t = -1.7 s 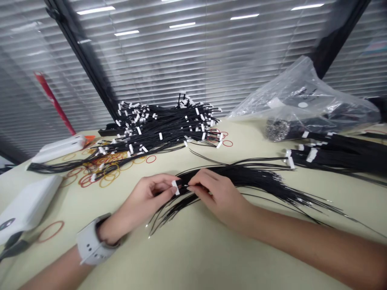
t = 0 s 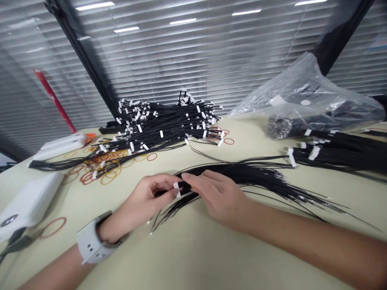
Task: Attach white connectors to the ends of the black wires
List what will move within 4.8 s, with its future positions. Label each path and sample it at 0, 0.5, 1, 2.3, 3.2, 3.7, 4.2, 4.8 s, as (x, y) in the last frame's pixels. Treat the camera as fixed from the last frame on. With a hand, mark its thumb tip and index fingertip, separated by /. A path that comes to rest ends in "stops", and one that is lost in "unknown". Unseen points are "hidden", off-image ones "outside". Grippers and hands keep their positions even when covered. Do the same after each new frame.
white connector: (177, 189) (176, 185) (172, 181) (174, 180) (171, 178) (170, 178) (165, 175) (165, 175)
black wire with metal tip: hidden hidden hidden hidden (202, 187) (203, 179) stops
left hand: (180, 190)/(186, 185) (179, 184)/(183, 178) (177, 180)/(180, 175) (177, 180)/(179, 173) (176, 179)/(178, 173) (174, 179)/(176, 174) (171, 174)/(171, 172) (170, 174)/(171, 171)
right hand: (200, 189)/(182, 177) (200, 188)/(190, 185) unknown

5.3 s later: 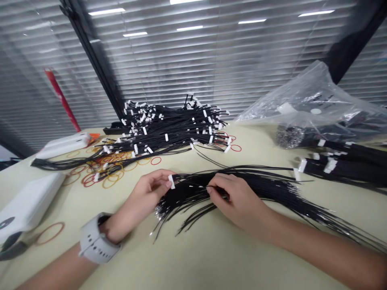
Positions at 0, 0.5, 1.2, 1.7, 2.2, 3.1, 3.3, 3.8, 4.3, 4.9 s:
white connector: (172, 182) (172, 182) (172, 183) (174, 186) (176, 190) (189, 200) (185, 197) (182, 192) (183, 194) (186, 199)
black wire with metal tip: (213, 188) (212, 193) (212, 192) (213, 193) (210, 196) (203, 203) (203, 201) (205, 194) (205, 197) (203, 201)
left hand: (178, 181)/(179, 177) (177, 182)/(179, 177) (177, 183)/(178, 178) (179, 185)/(182, 184) (180, 187)/(184, 187) (191, 200)/(196, 193) (188, 195)/(192, 190) (187, 193)/(189, 187) (187, 193)/(189, 187) (189, 198)/(194, 194)
right hand: (212, 188)/(211, 197) (212, 192)/(209, 200) (212, 192)/(208, 198) (212, 194)/(210, 200) (208, 194)/(206, 200) (207, 205)/(204, 210) (206, 200)/(206, 205) (206, 194)/(207, 200) (207, 195)/(206, 200) (203, 201)/(203, 206)

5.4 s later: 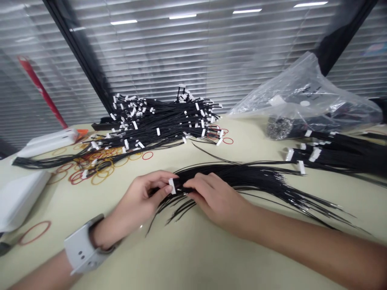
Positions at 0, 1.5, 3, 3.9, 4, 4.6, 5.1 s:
white connector: (172, 186) (176, 194) (175, 189) (174, 183) (174, 182) (175, 187) (175, 189)
black wire with metal tip: hidden hidden (195, 211) (201, 189) (201, 190) stops
left hand: (175, 185)/(179, 178) (178, 193)/(184, 184) (176, 192)/(178, 190) (175, 188)/(178, 180) (175, 188)/(178, 178) (180, 188)/(182, 180) (180, 188)/(182, 180)
right hand: (191, 193)/(187, 191) (200, 189)/(193, 198) (204, 203)/(204, 210) (204, 186)/(201, 191) (204, 188)/(202, 193) (203, 189)/(200, 195) (202, 189)/(203, 197)

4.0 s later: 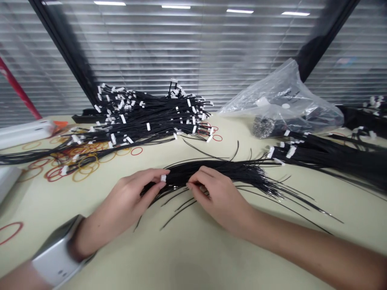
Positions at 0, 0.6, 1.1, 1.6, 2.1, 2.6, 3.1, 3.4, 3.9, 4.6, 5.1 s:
white connector: (163, 178) (165, 183) (165, 185) (164, 185) (166, 188) (166, 187) (167, 190) (168, 190) (170, 192) stops
black wire with metal tip: (190, 185) (190, 187) (188, 187) (186, 185) (185, 186) (184, 189) stops
left hand: (165, 184)/(167, 174) (169, 184)/(172, 176) (170, 184)/(172, 176) (170, 182)/(173, 178) (172, 186)/(175, 180) (171, 185)/(175, 180) (172, 188)/(176, 182) (173, 188)/(176, 182) (175, 190)/(178, 184) stops
right hand: (193, 183)/(191, 188) (192, 185)/(190, 190) (191, 184)/(192, 192) (189, 183)/(189, 191) (189, 184)/(188, 193) (187, 187)/(186, 195) (187, 186)/(187, 192) (186, 186)/(187, 192) stops

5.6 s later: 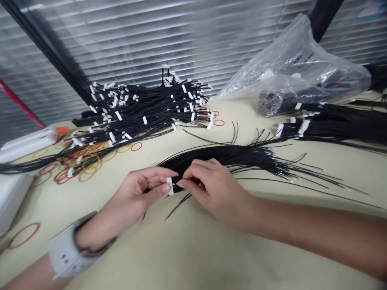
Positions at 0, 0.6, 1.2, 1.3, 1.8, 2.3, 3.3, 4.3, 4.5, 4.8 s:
white connector: (170, 186) (171, 186) (169, 184) (168, 184) (169, 185) (170, 186) (173, 189) (178, 195) (175, 189) (170, 183)
black wire with metal tip: (181, 182) (182, 182) (185, 180) (185, 180) (186, 182) (186, 180) (184, 185) (183, 197) (184, 191) (180, 182)
left hand: (175, 183)/(179, 175) (176, 185)/(180, 176) (173, 182)/(178, 175) (173, 183)/(178, 176) (173, 184)/(178, 176) (173, 186)/(178, 177) (179, 188)/(184, 178) (169, 195)/(178, 201) (167, 189)/(181, 191) (174, 179)/(180, 173)
right hand: (181, 179)/(188, 186) (184, 181)/(188, 188) (190, 181)/(181, 169) (191, 181)/(182, 168) (191, 182)/(185, 165) (188, 180)/(186, 162) (191, 185)/(181, 182) (200, 197)/(188, 202) (195, 192)/(186, 195) (194, 181)/(184, 184)

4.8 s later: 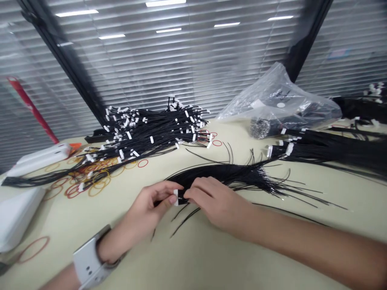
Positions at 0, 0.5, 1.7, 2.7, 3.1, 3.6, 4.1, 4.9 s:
left hand: (180, 194)/(184, 189) (180, 192)/(183, 188) (181, 197)/(186, 190) (183, 200)/(188, 194) (184, 200)/(187, 191) (184, 203)/(190, 194) (183, 198)/(188, 190) (179, 196)/(184, 186)
right hand: (197, 196)/(188, 199) (196, 194)/(189, 195) (195, 199)/(184, 196) (196, 198)/(180, 187) (197, 196)/(186, 181) (195, 197)/(184, 182) (198, 192)/(186, 194) (202, 205)/(201, 213)

